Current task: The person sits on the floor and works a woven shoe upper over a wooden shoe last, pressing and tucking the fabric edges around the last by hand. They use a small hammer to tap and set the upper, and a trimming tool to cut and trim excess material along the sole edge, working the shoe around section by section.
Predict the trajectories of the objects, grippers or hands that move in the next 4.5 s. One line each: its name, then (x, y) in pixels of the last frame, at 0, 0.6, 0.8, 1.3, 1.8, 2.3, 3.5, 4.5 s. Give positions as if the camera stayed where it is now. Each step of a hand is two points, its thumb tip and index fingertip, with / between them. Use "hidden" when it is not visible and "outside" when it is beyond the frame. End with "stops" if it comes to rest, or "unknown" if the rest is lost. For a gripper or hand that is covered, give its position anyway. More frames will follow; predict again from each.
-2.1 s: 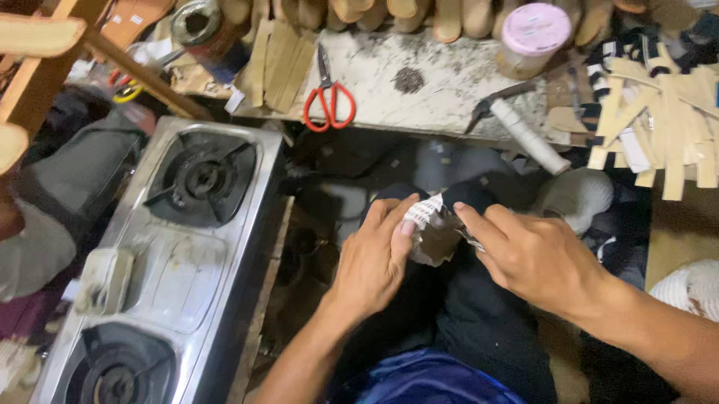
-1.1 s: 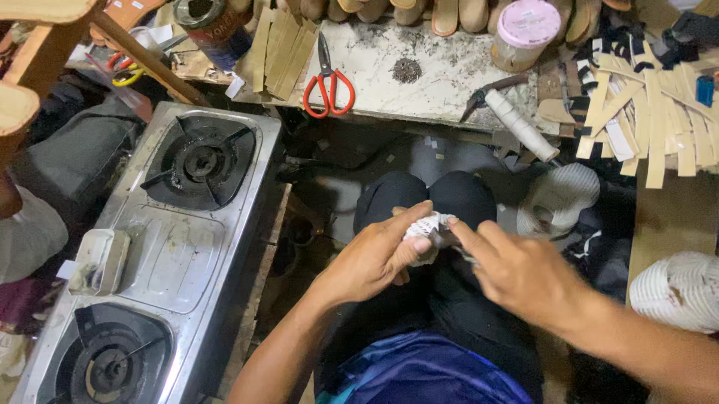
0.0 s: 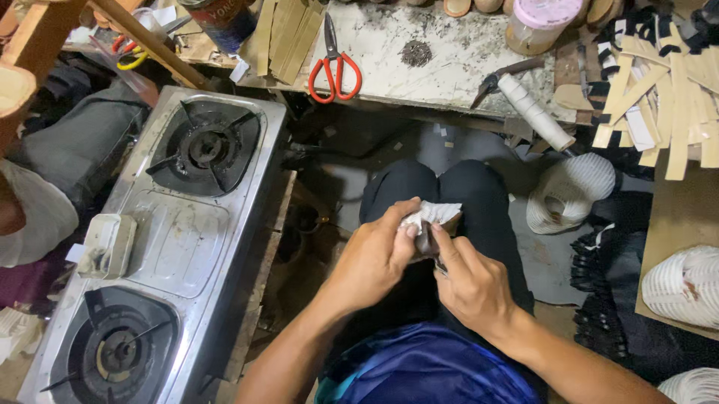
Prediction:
white woven shoe on wooden last: (429, 224) (431, 228) (429, 227) (432, 233) (426, 238) (423, 238) (424, 238) (413, 234)
metal pincers with white-wrapped handles: (439, 260) (462, 262) (447, 260) (467, 279) (451, 300) (450, 284) (446, 299) (429, 295)
left hand: (412, 228)/(415, 200) (425, 254)/(428, 212) (419, 240)/(420, 205) (429, 270)/(428, 229) (411, 262)/(412, 225) (408, 264)/(410, 225) (408, 278)/(415, 248) (379, 245)/(387, 219)
right hand: (441, 266)/(437, 224) (473, 285)/(452, 236) (450, 275)/(444, 228) (477, 302)/(452, 262) (446, 310)/(436, 305) (443, 290)/(433, 280) (451, 319)/(458, 331) (419, 303)/(416, 293)

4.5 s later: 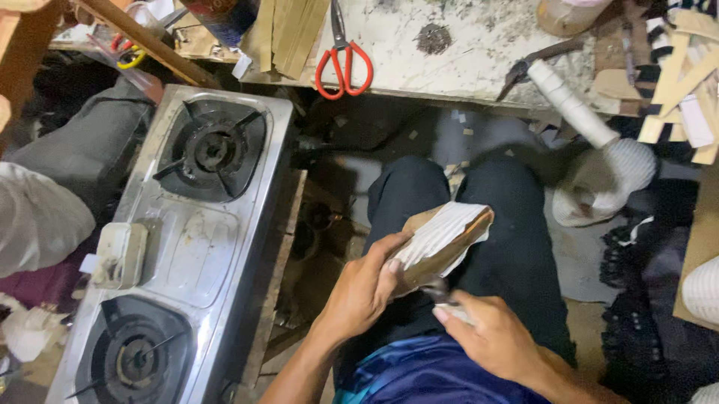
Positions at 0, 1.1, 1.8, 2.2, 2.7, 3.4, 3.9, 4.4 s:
white woven shoe on wooden last: (433, 247) (415, 298) (433, 260) (444, 255) (455, 252) (452, 256) (453, 258) (457, 259)
metal pincers with white-wrapped handles: (449, 306) (494, 148) (495, 36) (512, 38) stops
hammer with white-wrapped handle: (561, 93) (561, 93) (561, 93) (561, 93) (567, 113) (573, 224) (514, 249) (629, 248)
left hand: (396, 259)/(405, 230) (390, 269)/(402, 258) (424, 217)/(416, 203) (446, 204)/(439, 190) (476, 190)/(481, 184) (454, 164)/(475, 191) (450, 163)/(479, 188) (445, 159)/(484, 186)
right hand: (439, 314)/(435, 301) (485, 162)/(506, 168) (518, 59)/(506, 24) (518, 60)/(531, 30) (557, 126)/(580, 83) (508, 244)/(521, 210) (505, 269)/(512, 251) (563, 260)/(556, 252)

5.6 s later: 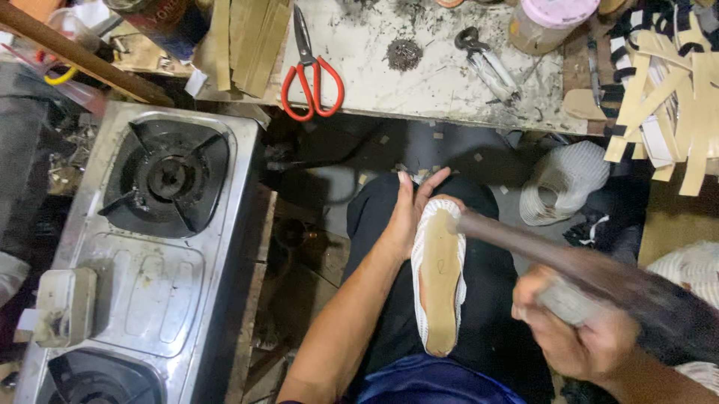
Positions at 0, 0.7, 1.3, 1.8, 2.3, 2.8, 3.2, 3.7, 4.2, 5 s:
white woven shoe on wooden last: (439, 276) (438, 279) (435, 283) (434, 287) (425, 314) (412, 307) (409, 309) (444, 277) (436, 295) (482, 309)
hammer with white-wrapped handle: (573, 299) (511, 224) (504, 237) (540, 268) (507, 315) (548, 210) (560, 111) (569, 120) stops
left hand: (398, 174)/(448, 170) (415, 176)/(465, 188) (427, 179)/(462, 188) (428, 200)/(459, 225) (402, 239)/(435, 256) (373, 230)/(409, 237) (364, 233)/(401, 233) (369, 187)/(400, 171) (388, 195)/(424, 221) (459, 355)/(465, 258)
right hand: (516, 308)/(507, 282) (505, 250)/(510, 221) (510, 252)/(521, 233) (530, 294)/(529, 269) (504, 334)/(497, 303) (527, 233)/(541, 207) (551, 134)/(561, 95) (483, 321)/(456, 273) (445, 358)/(467, 322) (475, 344)/(497, 264)

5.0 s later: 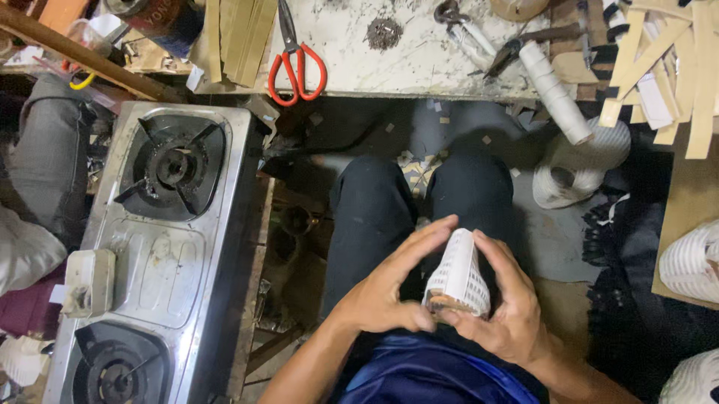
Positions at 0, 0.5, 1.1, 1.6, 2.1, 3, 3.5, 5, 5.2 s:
white woven shoe on wooden last: (458, 278) (456, 276) (445, 277) (445, 272) (415, 274) (413, 259) (439, 261) (448, 281) (423, 270)
metal pincers with white-wrapped handles: (467, 36) (467, 36) (467, 36) (467, 36) (467, 36) outside (493, 273) (481, 324) (468, 329)
left hand: (430, 321)/(441, 229) (454, 321)/(450, 224) (443, 312)/(440, 220) (441, 299)/(437, 222) (420, 279)/(410, 206) (423, 254)/(403, 193) (448, 253)/(429, 192) (446, 313)/(444, 247) (432, 291)/(422, 232)
right hand: (453, 314)/(477, 235) (450, 310)/(469, 234) (454, 303)/(449, 240) (442, 292)/(443, 238) (534, 122)/(552, 96) outside (498, 293)/(474, 278) (464, 325)/(467, 303) (472, 347)/(455, 320)

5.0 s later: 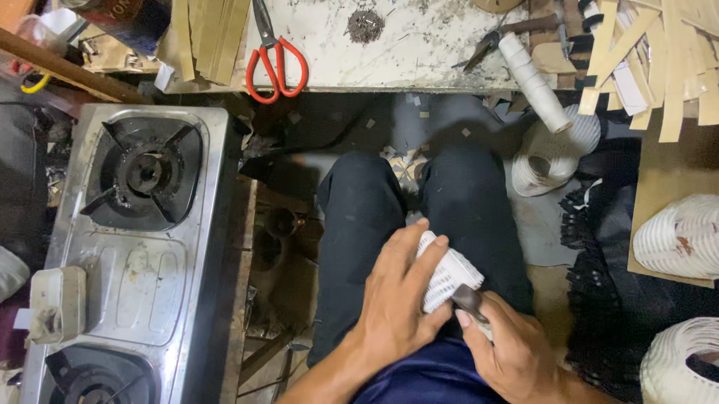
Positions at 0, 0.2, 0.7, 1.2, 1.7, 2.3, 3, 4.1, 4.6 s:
white woven shoe on wooden last: (445, 275) (420, 266) (417, 274) (426, 272) (458, 247) (422, 187) (419, 189) (423, 183) (426, 185)
metal pincers with white-wrapped handles: (476, 314) (465, 320) (470, 307) (481, 304) (512, 264) (430, 252) (415, 242) (433, 213) (462, 221)
left hand: (445, 307)/(441, 241) (430, 286)/(417, 228) (422, 287)/(409, 232) (430, 287)/(423, 229) (448, 292)/(429, 229) (381, 225)/(387, 184) (386, 238)/(399, 200) (410, 207)/(422, 172) (413, 204)/(432, 167)
right hand: (462, 317)/(462, 296) (470, 339)/(451, 313) (470, 321)/(443, 307) (473, 311)/(464, 312) (503, 262)/(483, 250) (429, 265)/(415, 244) (425, 254)/(419, 219) (450, 235)/(443, 201) (458, 228)/(447, 218)

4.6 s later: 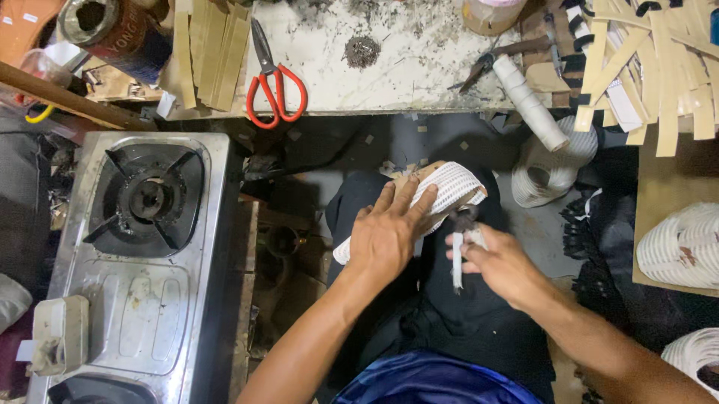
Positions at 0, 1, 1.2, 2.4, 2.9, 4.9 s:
metal pincers with white-wrapped handles: (464, 239) (452, 222) (472, 212) (451, 232) (425, 271) hidden
left hand: (414, 223)/(432, 186) (431, 216)/(436, 179) (425, 215)/(436, 176) (381, 251)/(377, 208) (387, 268)/(392, 225) unknown
right hand: (460, 245)/(449, 235) (477, 250)/(464, 209) (488, 238)/(481, 210) (452, 248)/(456, 248) (428, 287)/(417, 260) unknown

